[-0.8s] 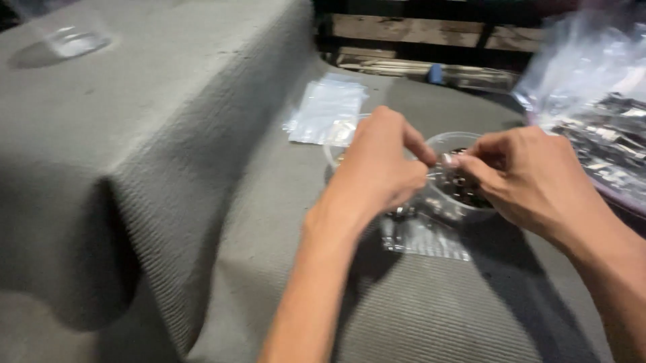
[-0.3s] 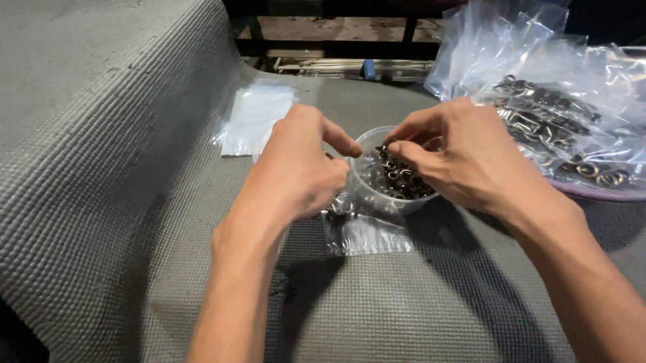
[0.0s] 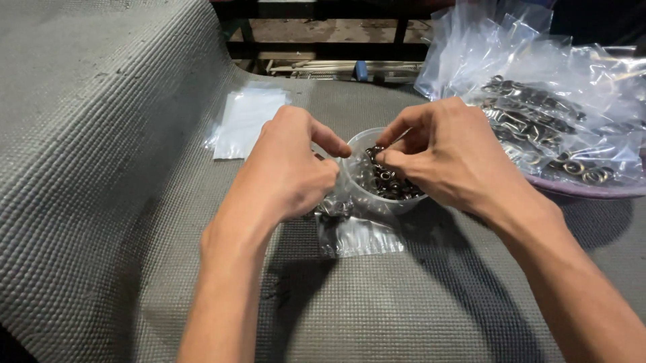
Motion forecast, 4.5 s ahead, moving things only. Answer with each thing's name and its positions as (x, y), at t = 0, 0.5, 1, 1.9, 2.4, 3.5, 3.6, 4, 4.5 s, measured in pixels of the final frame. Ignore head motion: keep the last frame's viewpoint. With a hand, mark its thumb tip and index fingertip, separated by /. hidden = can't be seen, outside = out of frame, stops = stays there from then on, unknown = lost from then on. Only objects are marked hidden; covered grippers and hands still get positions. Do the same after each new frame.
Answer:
dark metal eyelet: (378, 152) (364, 108) (352, 165) hidden hidden hidden hidden hidden hidden
silver metal ring: hidden hidden hidden hidden (305, 134) (345, 159) hidden hidden hidden
left hand: (353, 181)/(350, 160) (339, 173)/(357, 158) (326, 171)/(354, 159) (281, 167)/(294, 170) (302, 133)/(304, 140) (345, 159)/(299, 188) (325, 166)/(305, 187) (306, 174)/(330, 181) (314, 175)/(330, 185)
right hand: (380, 159)/(376, 156) (366, 114)/(367, 120) (353, 166)/(346, 169) (354, 175)/(348, 168) (354, 172)/(349, 171) (362, 166)/(344, 166) (371, 164)/(351, 168) (361, 170)/(356, 166) (358, 189)/(367, 195)

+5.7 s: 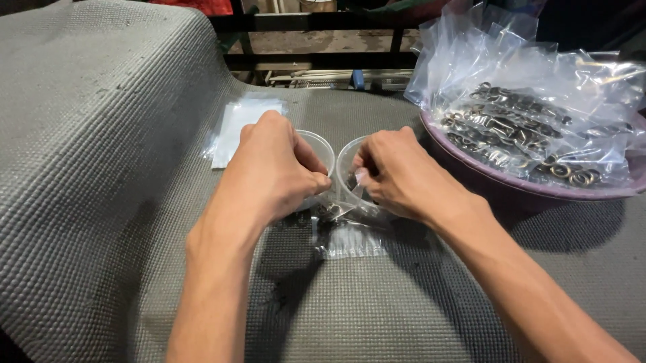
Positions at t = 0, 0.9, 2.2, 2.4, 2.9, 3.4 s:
silver metal ring: hidden hidden hidden hidden (312, 160) (308, 144)
left hand: (310, 188)/(326, 191) (314, 180)/(342, 194) (283, 182)/(304, 181) (293, 172)/(302, 168) (299, 159)/(304, 163) (301, 142)/(307, 152)
right hand: (359, 176)/(369, 193) (329, 168)/(324, 157) (341, 184)/(344, 169) (341, 184)/(343, 172) (340, 184)/(344, 173) (345, 184)/(340, 168)

